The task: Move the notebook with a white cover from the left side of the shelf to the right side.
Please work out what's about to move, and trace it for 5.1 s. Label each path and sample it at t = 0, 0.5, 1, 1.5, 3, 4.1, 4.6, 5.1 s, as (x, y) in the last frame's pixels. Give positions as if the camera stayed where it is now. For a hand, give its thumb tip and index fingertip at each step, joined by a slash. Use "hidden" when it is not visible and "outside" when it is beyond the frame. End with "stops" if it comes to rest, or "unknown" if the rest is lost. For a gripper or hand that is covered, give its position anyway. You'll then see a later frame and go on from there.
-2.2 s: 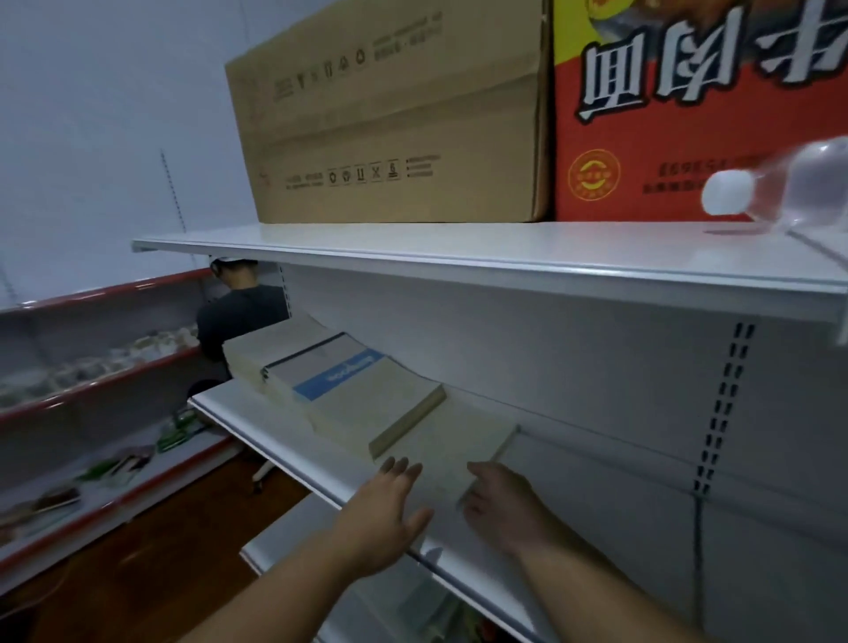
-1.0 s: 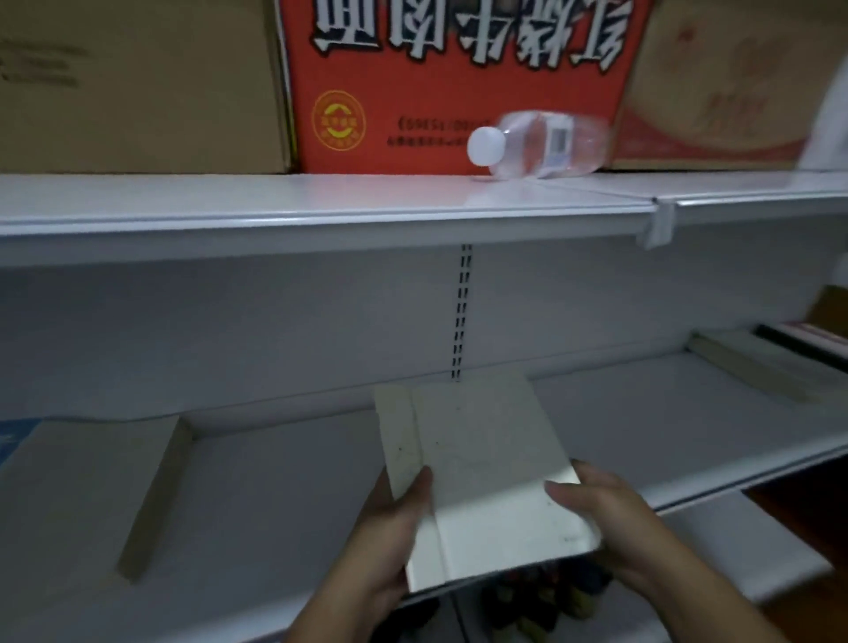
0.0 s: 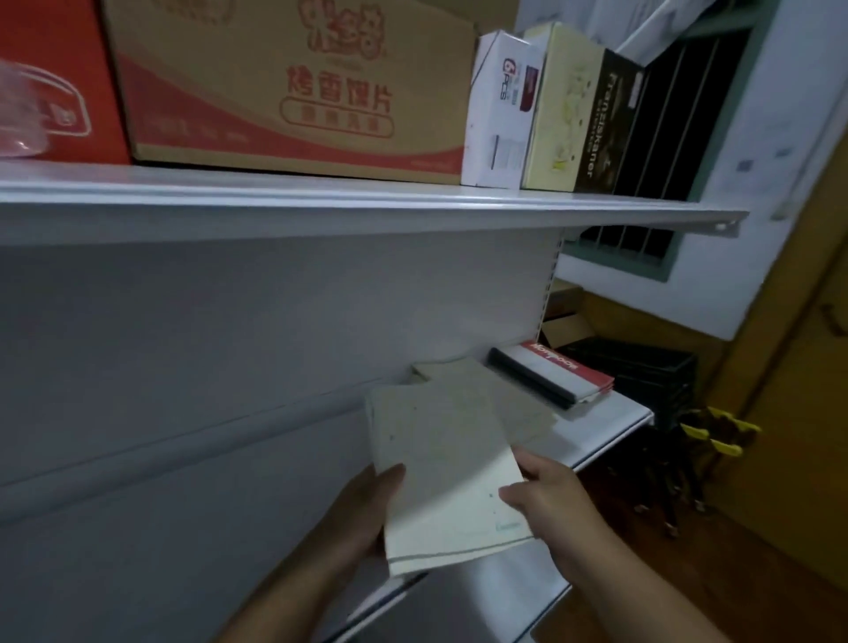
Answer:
white notebook bundle: (445, 471) (505, 387) (487, 396) stops
left hand: (401, 465)/(417, 470) (475, 386)/(471, 418) (464, 389)/(448, 407) (424, 453)/(386, 428) unknown
right hand: (509, 503)/(478, 463) (553, 395)/(538, 376) (525, 397)/(518, 383) (484, 390)/(474, 372) unknown

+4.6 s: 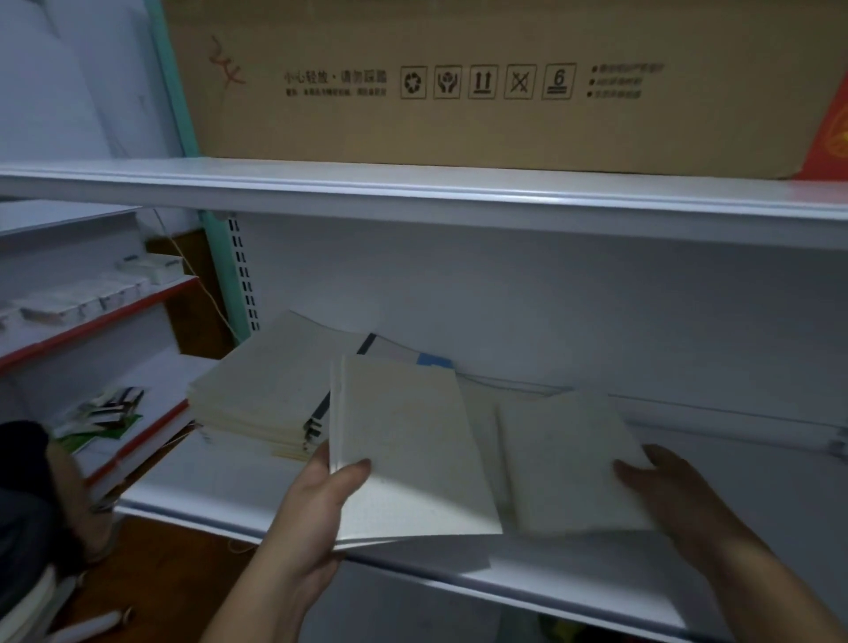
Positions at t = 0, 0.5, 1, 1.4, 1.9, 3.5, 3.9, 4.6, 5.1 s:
white notebook bundle: (431, 453) (480, 461) (753, 529) outside outside hidden hidden hidden hidden
white notebook bundle: hidden hidden (447, 428) (447, 428) (447, 428) (447, 428) (447, 428) (482, 452) (470, 427)
left hand: (370, 464)/(374, 432) (437, 485)/(438, 447) (626, 558)/(612, 509) outside outside outside/(784, 559) (665, 603)/(611, 545) (534, 446)/(532, 423) (467, 431)/(468, 405)
right hand: (613, 469)/(613, 463) (535, 437)/(559, 444) (840, 536)/(829, 515) outside outside outside (714, 553)/(676, 513) (526, 459)/(536, 453) (544, 423)/(556, 444)

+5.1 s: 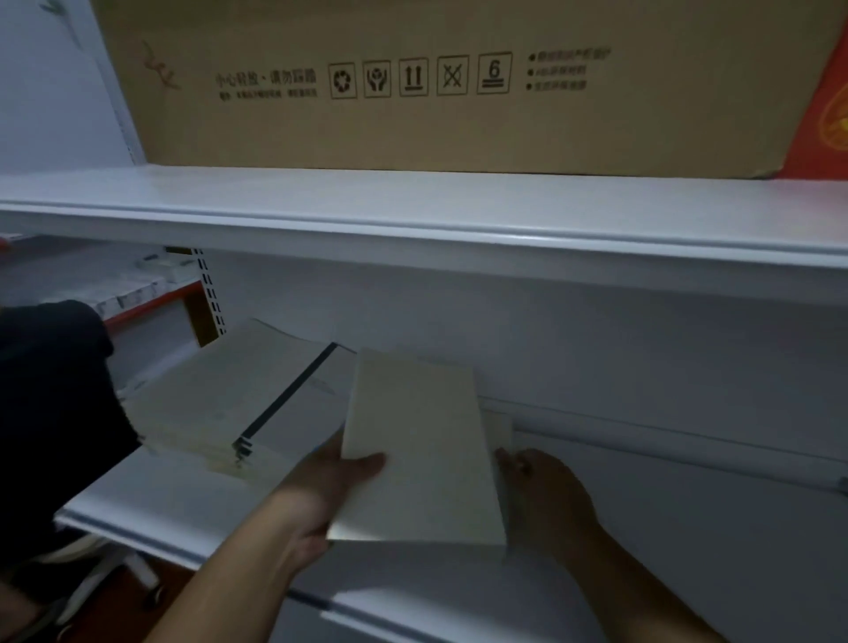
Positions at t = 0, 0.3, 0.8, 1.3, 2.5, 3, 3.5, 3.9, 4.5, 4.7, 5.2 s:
white notebook bundle: (417, 448) (381, 460) (369, 468) (456, 498) outside outside outside stops
white notebook bundle: hidden hidden hidden hidden hidden hidden (456, 473) (456, 473) (456, 473) (447, 467) (553, 519)
left hand: (390, 460)/(395, 430) (326, 474)/(332, 430) (329, 482)/(346, 440) (360, 490)/(369, 447) outside outside outside outside (507, 638)/(483, 579) (443, 600)/(437, 560) (497, 518)/(549, 537)
right hand: (493, 449)/(511, 469) (495, 494)/(521, 487) (461, 448)/(486, 461) (621, 541)/(613, 524) outside outside unknown

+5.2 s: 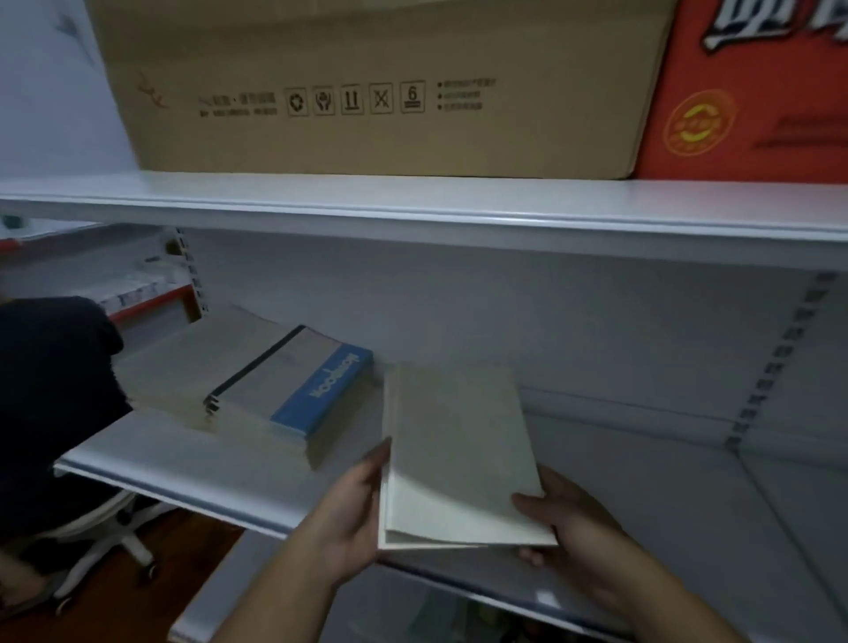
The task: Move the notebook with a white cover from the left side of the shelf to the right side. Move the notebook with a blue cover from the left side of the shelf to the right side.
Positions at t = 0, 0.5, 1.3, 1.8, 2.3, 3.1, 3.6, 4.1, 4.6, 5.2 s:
white notebook bundle: (460, 455) (759, 547) outside outside stops
blue-striped notebook bundle: (292, 379) (292, 379) (292, 379) (292, 379) (292, 379) (292, 379) (304, 393) (232, 385) (253, 390) (256, 398)
left hand: (406, 447)/(448, 463) (626, 503)/(651, 517) outside outside/(827, 497) (538, 525)/(509, 459) (271, 420)/(269, 380) (232, 382)/(244, 374) (148, 381)/(153, 347) (161, 386)/(162, 358) (171, 389)/(174, 363)
right hand: (507, 503)/(490, 478) outside outside outside (733, 515)/(713, 467) (321, 382)/(345, 403) (303, 383)/(296, 383) (360, 385)/(352, 385) (316, 404)/(330, 410) (307, 390)/(357, 370)

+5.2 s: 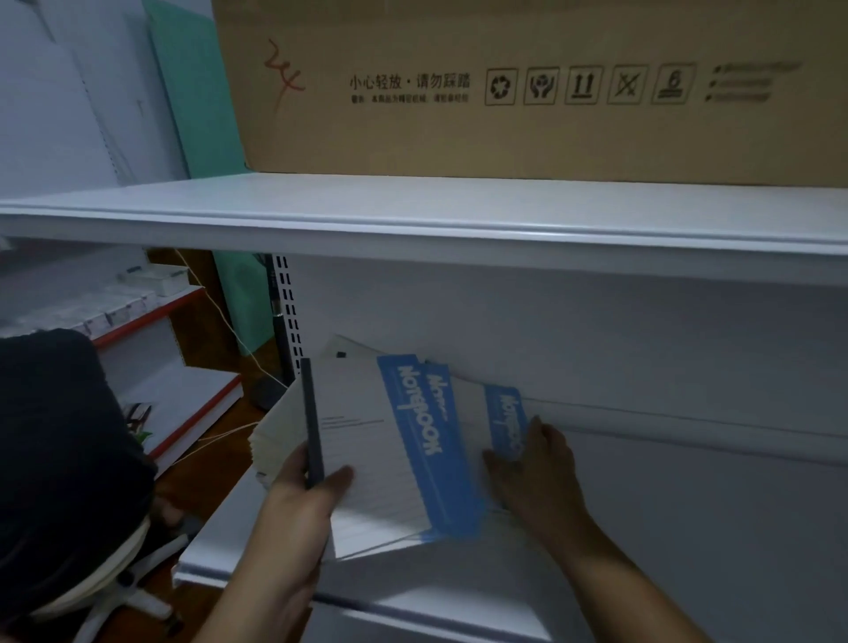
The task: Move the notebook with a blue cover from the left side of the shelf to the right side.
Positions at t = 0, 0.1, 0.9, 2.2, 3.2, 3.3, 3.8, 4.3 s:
blue-striped notebook bundle: (391, 453) (388, 455) (711, 555) outside hidden hidden hidden hidden
blue-striped notebook bundle: hidden hidden (469, 438) (469, 438) (469, 438) (469, 438) (525, 455) (552, 523)
left hand: (353, 469)/(351, 433) (350, 464)/(345, 430) (799, 581)/(759, 537) outside (627, 524)/(637, 508) (565, 500)/(576, 491) (469, 475)/(470, 530) (504, 498)/(520, 500)
right hand: (491, 447)/(533, 415) (509, 461)/(553, 439) outside outside (650, 518)/(635, 485) (553, 481)/(550, 459) (571, 476)/(563, 469) (600, 522)/(574, 497)

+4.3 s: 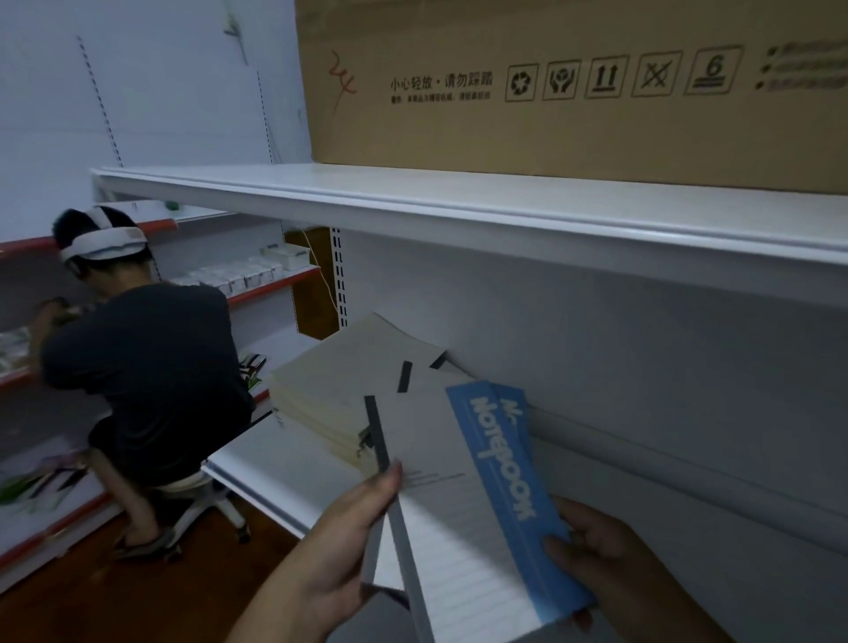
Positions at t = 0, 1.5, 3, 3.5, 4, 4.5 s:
blue-striped notebook bundle: (470, 510) (390, 471) outside hidden hidden hidden
blue-striped notebook bundle: hidden hidden hidden (512, 456) (476, 459) (365, 442)
left hand: (420, 468)/(450, 481) (351, 462)/(348, 427) outside (731, 577)/(748, 564) (388, 494)/(396, 516) (345, 470)/(345, 426)
right hand: (530, 530)/(516, 501) (477, 462)/(503, 460) outside outside/(733, 624) (520, 478)/(519, 489) (478, 475)/(488, 493)

